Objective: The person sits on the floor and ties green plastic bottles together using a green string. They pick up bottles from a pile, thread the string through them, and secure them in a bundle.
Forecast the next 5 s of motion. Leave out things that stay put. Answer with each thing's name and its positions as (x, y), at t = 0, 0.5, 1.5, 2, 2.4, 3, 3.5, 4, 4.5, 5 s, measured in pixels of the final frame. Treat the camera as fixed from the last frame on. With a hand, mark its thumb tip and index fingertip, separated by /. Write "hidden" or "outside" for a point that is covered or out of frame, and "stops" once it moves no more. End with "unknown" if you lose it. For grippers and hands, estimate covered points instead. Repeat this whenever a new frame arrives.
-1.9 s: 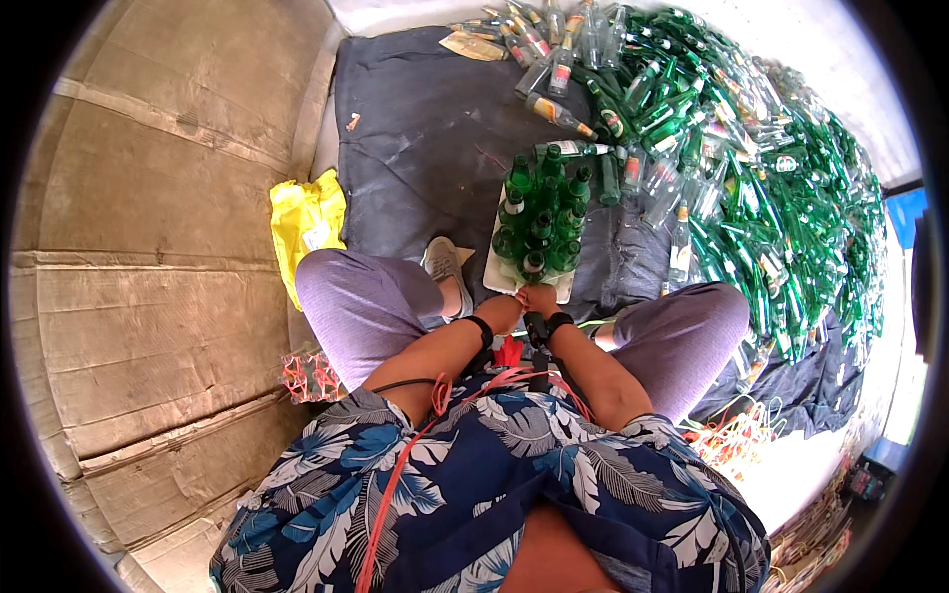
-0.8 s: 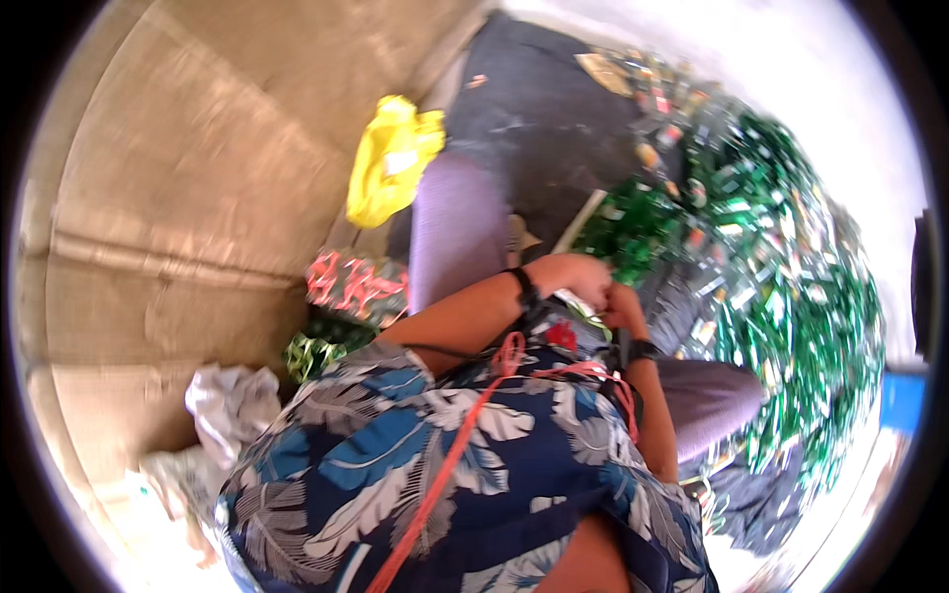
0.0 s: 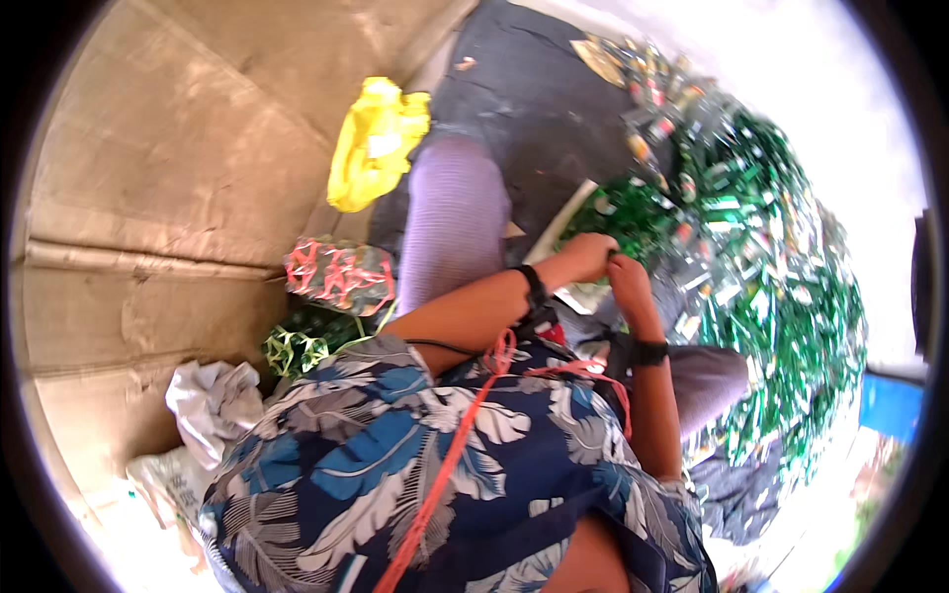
light green string: (605, 264) (609, 255) (610, 267) (603, 267) (597, 268) (600, 274) (642, 252) (637, 214) (634, 188) (623, 173)
left hand: (609, 268)/(615, 254) (597, 269)/(608, 249) (606, 270)/(615, 254) (597, 263)/(613, 246) (596, 263)/(601, 255) (595, 286)/(595, 279) (605, 251)/(598, 255) (583, 215)/(581, 227) (585, 207)/(575, 217) (587, 206)/(576, 219)
right hand: (612, 267)/(609, 271) (622, 243)/(621, 249) (613, 272)/(614, 275) (605, 274)/(603, 276) (598, 277)/(597, 283) (605, 287)/(602, 294) (681, 266)/(679, 270) (694, 224)/(689, 222) (678, 188)/(675, 185) (655, 167)/(654, 166)

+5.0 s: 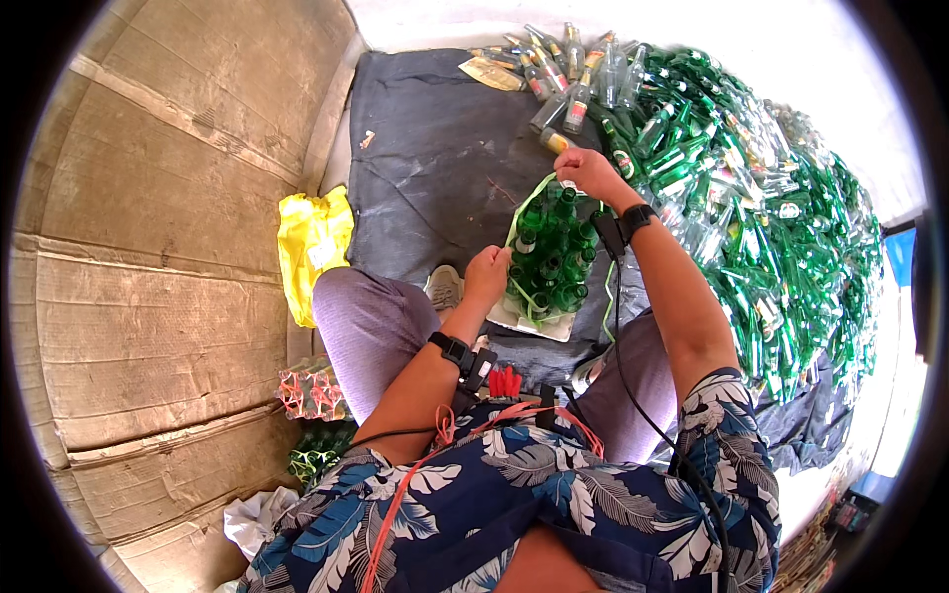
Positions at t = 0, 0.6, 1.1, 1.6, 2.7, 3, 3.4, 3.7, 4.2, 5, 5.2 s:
light green string: (531, 197) (524, 208) (554, 191) (593, 247) (577, 291) (558, 303) (557, 305) (554, 299) (545, 288) (531, 262) (531, 269)
left hand: (508, 248)/(505, 263) (512, 247)/(511, 260) (511, 243)/(508, 244) (537, 306)/(535, 280) (546, 303)/(542, 285) (550, 305)/(547, 281) (546, 305)/(549, 270) (541, 308)/(551, 271) (549, 308)/(553, 275) (565, 308)/(561, 284) (563, 307)/(556, 283)
right hand: (561, 174)/(561, 173) (584, 196)/(586, 199) (605, 244)/(605, 250) (594, 288)/(589, 293) (577, 300)/(578, 306) (568, 317)/(572, 315) (563, 321)/(568, 319) (559, 319)/(564, 317) (550, 319)/(555, 318) (545, 289)/(549, 288) (548, 281)/(557, 275)

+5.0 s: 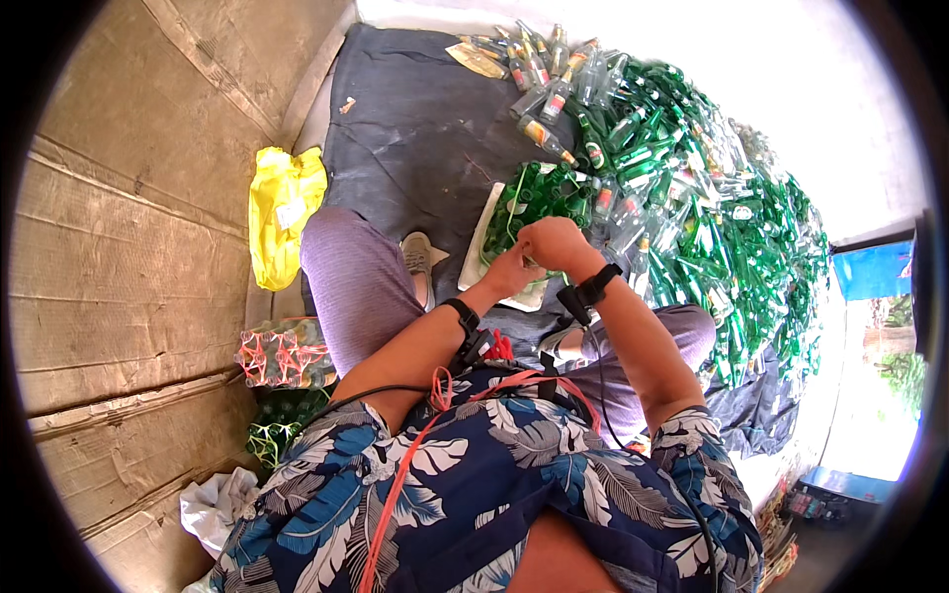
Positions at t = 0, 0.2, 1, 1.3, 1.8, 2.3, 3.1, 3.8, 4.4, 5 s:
light green string: (515, 225) (515, 232) (540, 262) (547, 258) (548, 265) (550, 264) (554, 260) (543, 261) (533, 250) (535, 246)
left hand: (544, 272)/(539, 251) (543, 270)/(535, 249) (537, 268)/(530, 246) (537, 269)/(535, 258) (537, 266)/(532, 262) (536, 270)/(538, 264) (544, 265)/(531, 261) (533, 250)/(527, 244) (522, 221)/(521, 219) (540, 209)/(542, 210)
right hand: (530, 249)/(533, 249) (532, 243)/(540, 238) (551, 260)/(554, 265) (540, 264)/(539, 269) (534, 290)/(522, 278) (536, 271)/(530, 280) (537, 267)/(536, 277) (539, 269)/(540, 275) (535, 266)/(534, 274) (531, 274)/(533, 279)

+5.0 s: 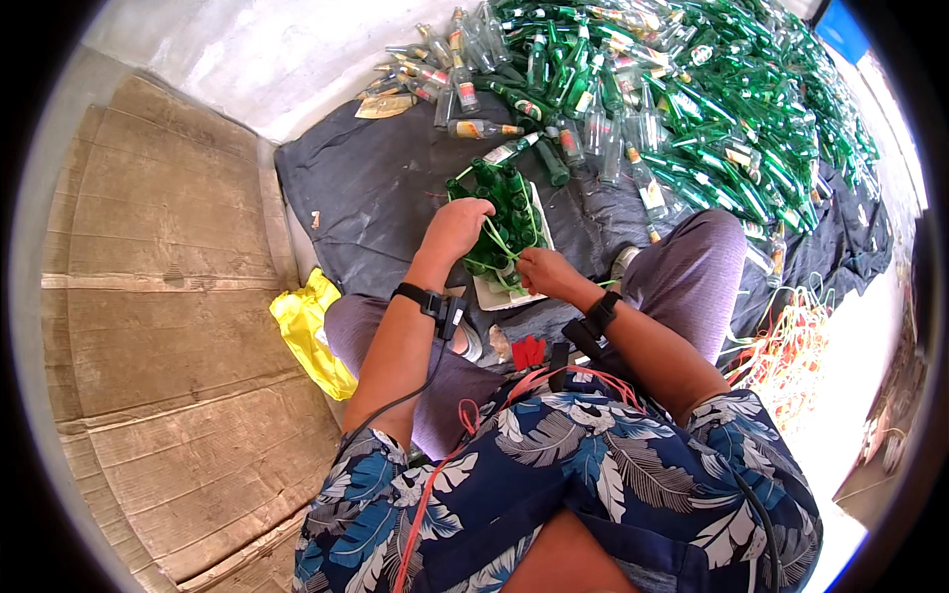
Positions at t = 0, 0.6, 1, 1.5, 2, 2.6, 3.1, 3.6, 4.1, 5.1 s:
light green string: (504, 249) (507, 250) (506, 248) (509, 252) (520, 254) (519, 253) (522, 249) (521, 240) (525, 238) (529, 242)
left hand: (484, 216)/(488, 214) (489, 214)/(494, 212) (483, 216)/(487, 213) (482, 217)/(489, 213) (510, 268)/(505, 255) (506, 268)/(507, 249) (506, 266)/(511, 251) stops
right hand: (519, 274)/(524, 276) (519, 265)/(525, 271) (520, 272)/(526, 273) (524, 276)/(530, 276) (529, 271)/(535, 269) (535, 273)/(538, 275) (537, 254)/(542, 255) (534, 221)/(540, 226) (539, 217)/(544, 221) (542, 228)/(539, 232)

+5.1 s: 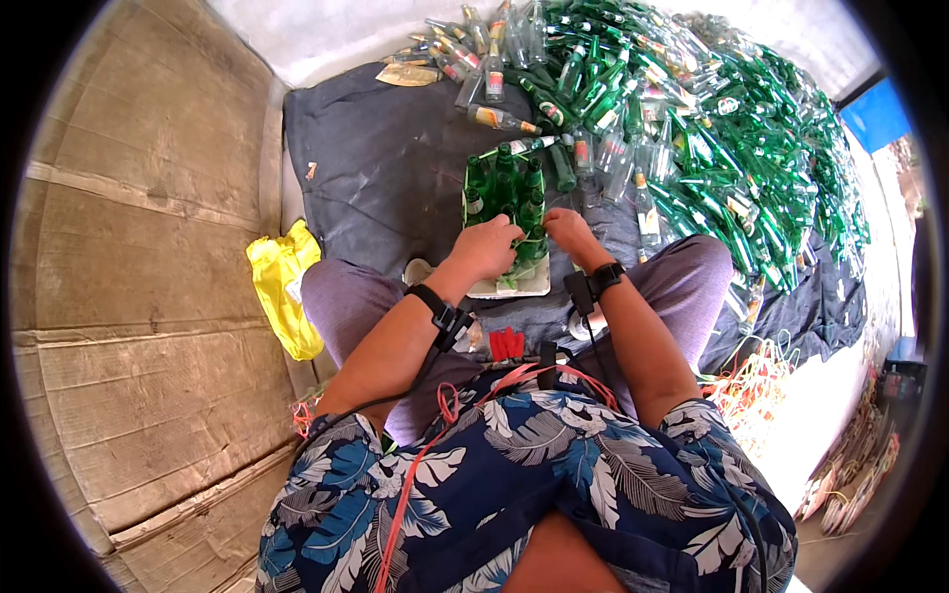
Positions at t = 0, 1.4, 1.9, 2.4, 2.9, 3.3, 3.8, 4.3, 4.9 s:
left hand: (511, 254)/(517, 240) (462, 215)/(451, 188) (503, 256)/(500, 254) (499, 260)/(499, 258) (506, 259)/(507, 253) (508, 260)/(508, 251) (518, 260)/(515, 257) (519, 260)/(511, 256) (493, 246)/(492, 245)
right hand: (546, 226)/(541, 229) (511, 266)/(499, 254) (513, 267)/(507, 265) (520, 271)/(514, 265) (518, 272)/(512, 265) (514, 263)/(511, 265) (533, 253)/(530, 253) (526, 255)/(522, 265) (519, 258)/(521, 267)

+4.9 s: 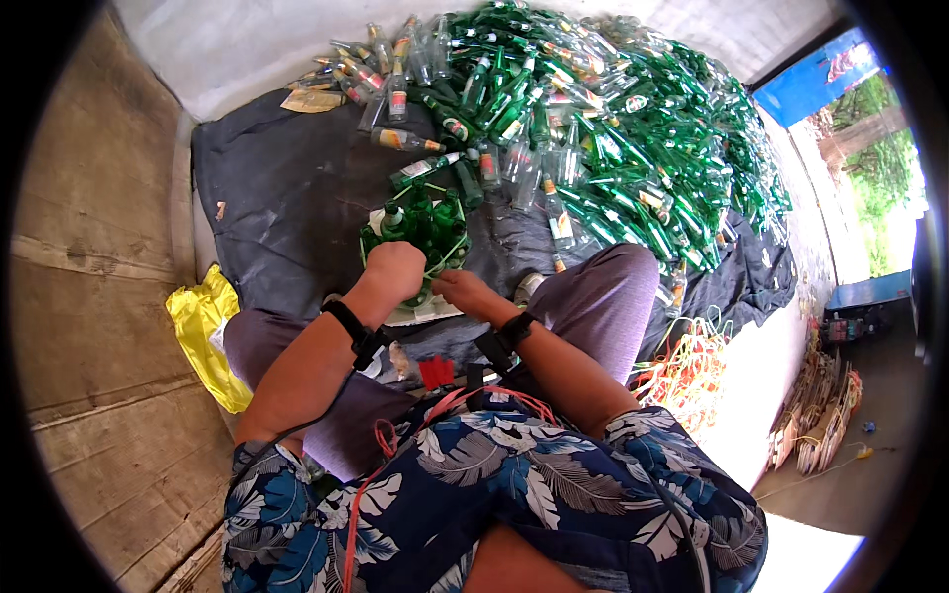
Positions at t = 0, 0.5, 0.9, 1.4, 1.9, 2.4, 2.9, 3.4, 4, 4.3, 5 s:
light green string: (434, 270) (427, 274) (416, 273) (416, 271) (419, 268) (415, 270) (414, 270) (414, 270) (418, 272) (417, 273) (425, 275)
left hand: (408, 274)/(407, 273) (384, 263)/(388, 259) (384, 242)/(383, 241) (391, 235)/(392, 234) (397, 235)/(399, 237) (391, 236)/(396, 235) (396, 238)/(400, 236) (391, 237)/(402, 237) (390, 240)/(402, 241) (390, 235)/(400, 235) (418, 292)/(410, 275)

